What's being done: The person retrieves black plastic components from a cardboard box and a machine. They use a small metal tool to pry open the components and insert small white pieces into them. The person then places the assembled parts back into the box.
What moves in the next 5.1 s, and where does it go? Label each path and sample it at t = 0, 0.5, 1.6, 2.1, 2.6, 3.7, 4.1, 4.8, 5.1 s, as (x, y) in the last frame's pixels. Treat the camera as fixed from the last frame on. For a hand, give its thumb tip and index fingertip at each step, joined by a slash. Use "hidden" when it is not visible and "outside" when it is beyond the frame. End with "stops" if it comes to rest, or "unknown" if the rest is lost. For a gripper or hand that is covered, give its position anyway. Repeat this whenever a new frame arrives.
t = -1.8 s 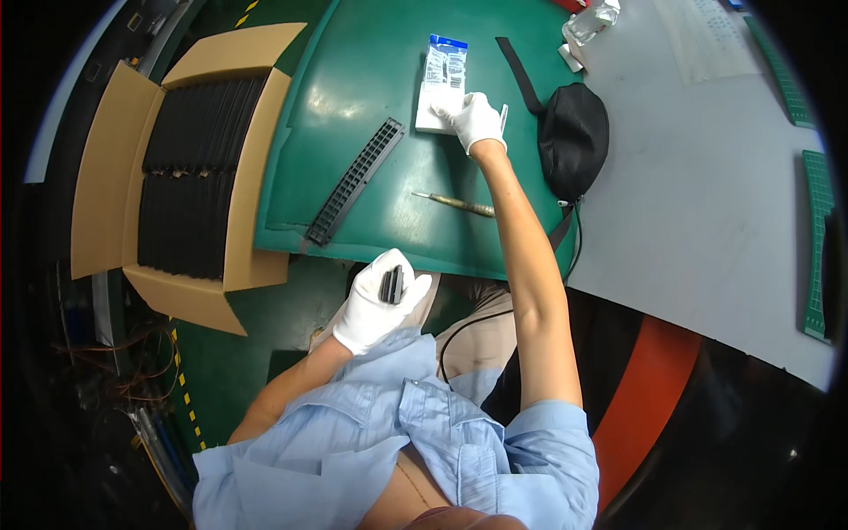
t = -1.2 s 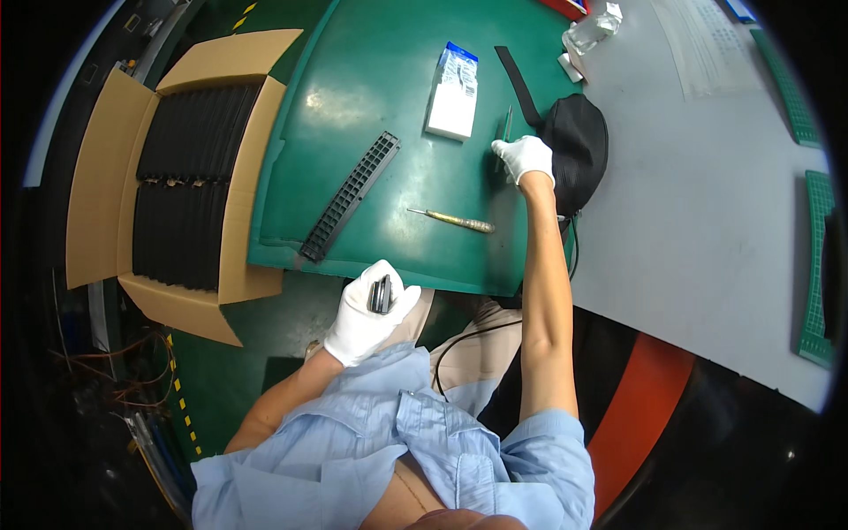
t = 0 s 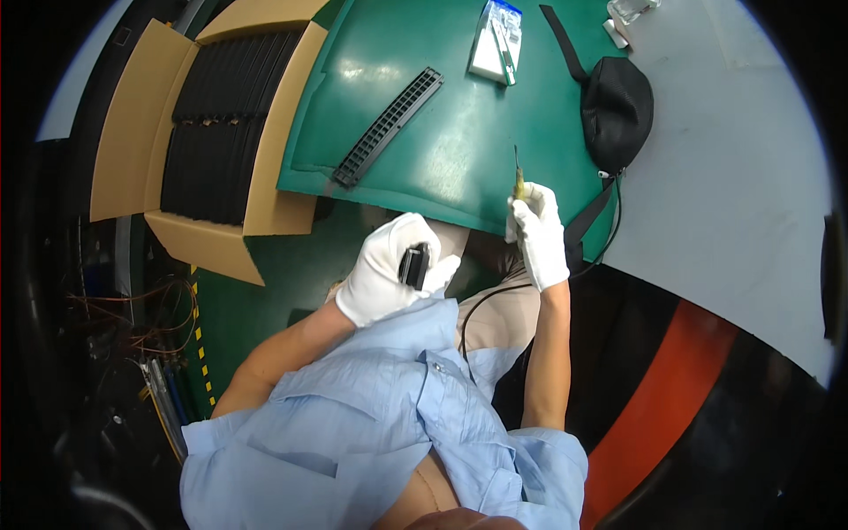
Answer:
black plastic grille strip: (415, 266) (431, 282) (470, 242) (422, 243) (427, 258) (423, 264) (418, 284) (426, 315) (426, 312)
yellow-handled metal scraper tool: (518, 188) (512, 294) (535, 372) (449, 331) (432, 335) (432, 337) (435, 338) (494, 304) (507, 281)
left hand: (449, 264)/(428, 262) (460, 283)/(443, 277) (432, 260)/(418, 224) (442, 221)/(455, 228) (449, 229)/(457, 247) (410, 218)/(431, 268) (399, 247)/(414, 296) (408, 292)/(421, 337) (408, 286)/(414, 338)
right hand: (516, 198)/(516, 189) (481, 290)/(479, 282) (483, 314)/(509, 294) (441, 320)/(445, 311) (444, 328)/(437, 319) (431, 331)/(434, 324) (438, 332)/(438, 326) (479, 288)/(489, 288) (492, 267)/(504, 265)

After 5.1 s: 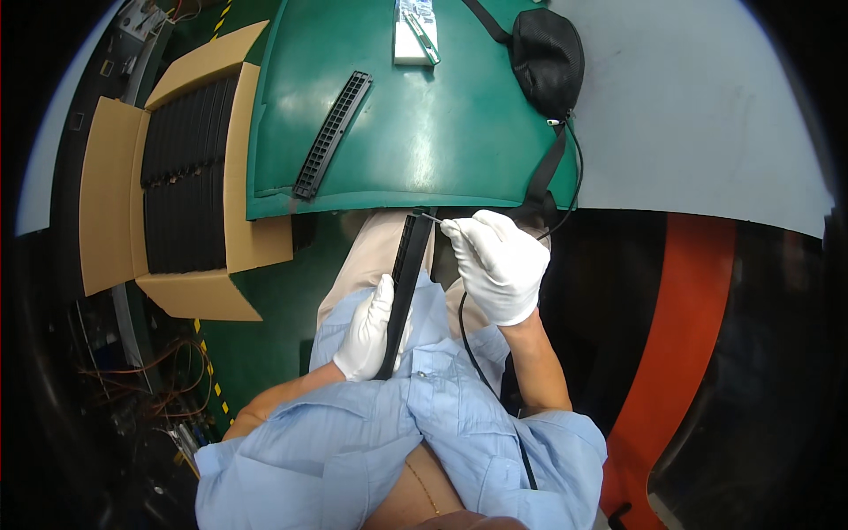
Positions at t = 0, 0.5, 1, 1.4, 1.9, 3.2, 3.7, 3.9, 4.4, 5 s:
black plastic grille strip: (403, 293) (410, 254) (403, 283) (416, 291) (421, 302) (395, 225) (392, 215) (394, 224) (404, 282) (409, 263)
yellow-handled metal scraper tool: (454, 228) (442, 241) (434, 273) (444, 309) (460, 265) (420, 282) (422, 313) (416, 295) (438, 249) (469, 220)
left hand: (378, 272)/(399, 323) (382, 223)/(415, 245) (372, 223)/(405, 284) (399, 238)/(418, 287) (410, 253)/(436, 285) (404, 176)/(425, 190) (391, 163)/(419, 189) (370, 174)/(401, 220) (381, 252)/(404, 300) (392, 251)/(413, 216)
right hand: (452, 230)/(462, 224) (401, 246)/(411, 208) (443, 278)/(440, 270) (456, 310)/(448, 301) (451, 269)/(464, 263) (434, 288)/(419, 280) (425, 323)/(414, 315) (423, 297)/(413, 290) (449, 260)/(436, 246) (432, 215)/(438, 180)

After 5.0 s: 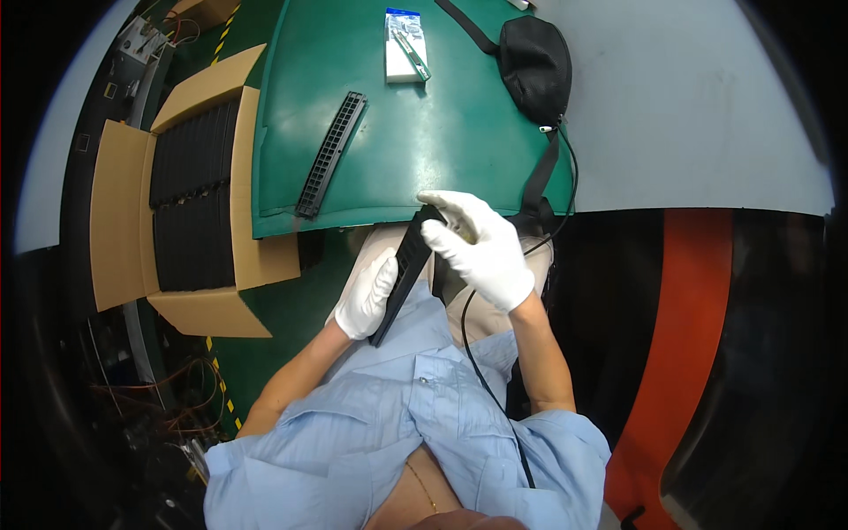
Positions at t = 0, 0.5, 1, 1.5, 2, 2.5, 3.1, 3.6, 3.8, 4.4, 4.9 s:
black plastic grille strip: (404, 274) (404, 278) (409, 293) (418, 305) (310, 276) (307, 130) (313, 151) stops
black plastic grille strip: (330, 154) (330, 154) (330, 154) (330, 154) (328, 153) (401, 147) (412, 210) (373, 207) (381, 220) (375, 221) (379, 231)
yellow-handled metal scraper tool: (461, 231) (435, 265) (445, 320) (437, 284) (424, 215) (415, 169) (422, 194) (448, 246) (418, 259) (399, 303) (401, 297)
left hand: (389, 264)/(410, 230) (380, 237)/(395, 280) (389, 250)/(407, 291) (396, 263)/(413, 297) (332, 265)/(314, 254) (319, 141)/(290, 121) (376, 168)/(427, 219) (365, 182)/(392, 209) (379, 199)/(396, 225) (369, 200)/(393, 225) (356, 211)/(387, 247)
right hand: (425, 228)/(430, 194) (438, 264)/(439, 259) (458, 324)/(447, 313) (447, 287)/(438, 279) (306, 154)/(358, 142) (401, 175)/(422, 168) (439, 208)/(414, 178) (440, 249)/(453, 228) (415, 261)/(421, 254) (414, 307)/(401, 293) (408, 300)/(406, 290)

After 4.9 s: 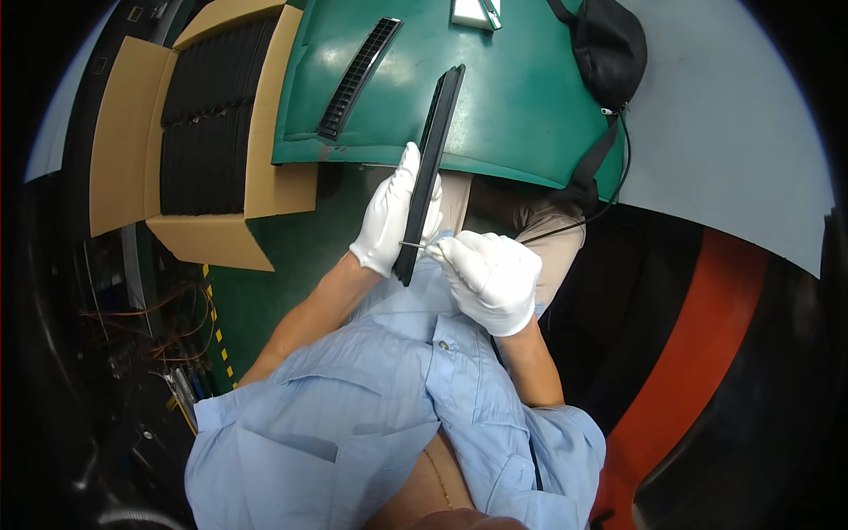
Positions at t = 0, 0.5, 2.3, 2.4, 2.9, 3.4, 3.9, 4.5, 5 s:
black plastic grille strip: (429, 174) (451, 236) (451, 246) (448, 247) (464, 259) (475, 138) (409, 159) (417, 157) (441, 215)
yellow-handled metal scraper tool: (439, 252) (496, 200) (473, 275) (477, 279) (502, 239) (543, 280) (467, 230) (434, 285) (458, 234)
left hand: (404, 147)/(432, 193) (421, 209)/(429, 268) (414, 186)/(445, 250) (411, 189)/(446, 251) (418, 214)/(481, 232) (557, 281)/(584, 105) (422, 117)/(440, 122) (423, 102)/(444, 134) (412, 162)/(442, 213)
right hand: (444, 256)/(447, 246) (491, 201)/(501, 201) (487, 289)/(473, 265) (489, 289)/(477, 268) (485, 240)/(497, 240) (495, 246)/(503, 216) (441, 242)/(455, 222) (441, 289)/(433, 280) (467, 242)/(460, 232)

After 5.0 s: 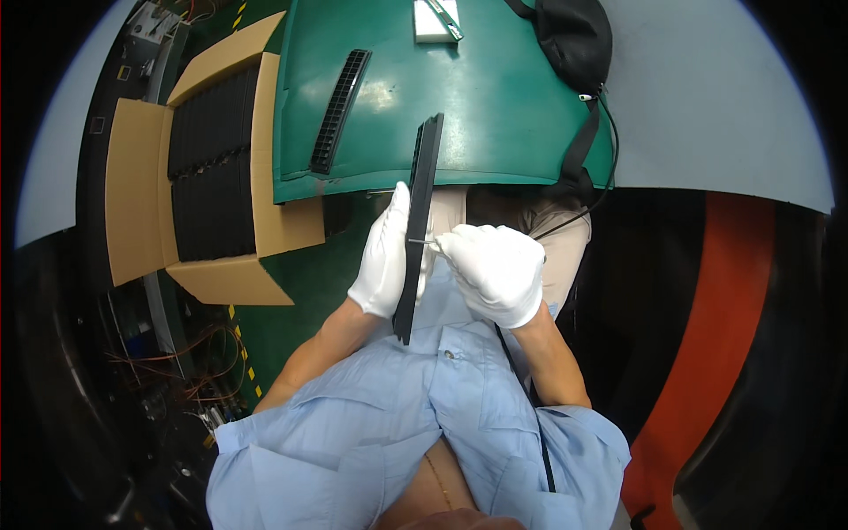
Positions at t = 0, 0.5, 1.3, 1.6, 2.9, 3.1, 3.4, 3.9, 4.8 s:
black plastic grille strip: (339, 110) (339, 110) (339, 110) (339, 110) (339, 110) (339, 110) (339, 110) (331, 107) (345, 153)
black plastic grille strip: (419, 229) (425, 263) (432, 235) (431, 251) (351, 232) (334, 215) (350, 211) (438, 217) (454, 207)
yellow-handled metal scraper tool: (443, 245) (466, 216) (466, 230) (467, 237) (461, 105) (466, 92) stops
left hand: (391, 184)/(429, 228) (397, 232)/(422, 279) (408, 214)/(442, 206) (398, 201)/(430, 259) (283, 165)/(324, 217) (263, 146)/(281, 194) (271, 145)/(287, 190) (327, 108)/(298, 109) (353, 161)/(363, 148)
right hand: (459, 252)/(449, 242) (476, 219)/(469, 210) (421, 232)/(432, 190) (465, 243)/(468, 227) (435, 109)/(430, 103) (431, 91)/(433, 80) (392, 216)/(392, 186) (441, 245)/(452, 244) (497, 202)/(453, 224)

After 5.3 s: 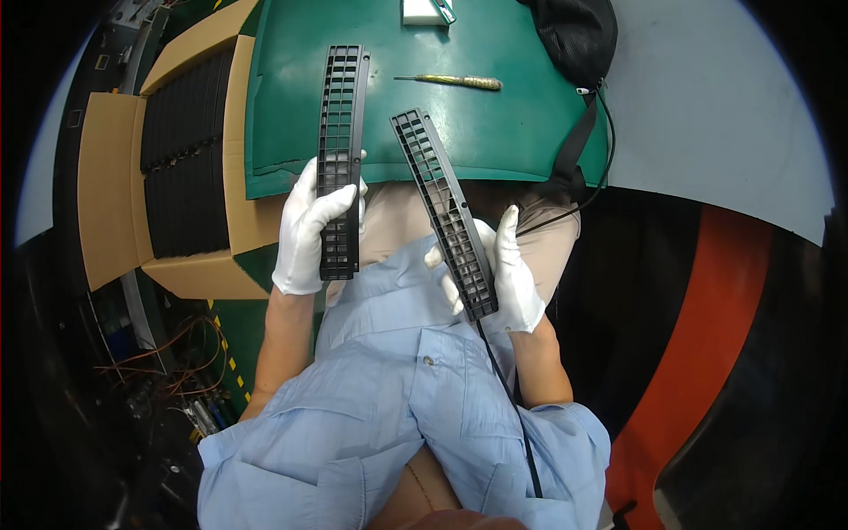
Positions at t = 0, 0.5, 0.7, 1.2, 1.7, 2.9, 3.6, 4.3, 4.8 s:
black plastic grille strip: (342, 162) (361, 150) (390, 164) (412, 231) (425, 220) (416, 229) (402, 230) stops
black plastic grille strip: (445, 212) (447, 212) (450, 215) (405, 242) (419, 228) (409, 238) (396, 236) (406, 229) (407, 225)
left hand: (347, 189)/(356, 157) (359, 203)/(350, 154) (347, 195)/(366, 151) (396, 227)/(440, 202) (358, 178)/(312, 105) (336, 131)/(360, 142) (315, 131)/(359, 133) (363, 146)/(378, 159) (364, 149)/(384, 157)
right hand: (523, 206)/(437, 227) (525, 203)/(436, 226) (526, 201)/(438, 228) (484, 219)/(422, 239) (440, 271)/(426, 245) (458, 225)/(411, 245) (429, 260)/(414, 254) (413, 283)/(423, 254) (415, 286)/(432, 251)

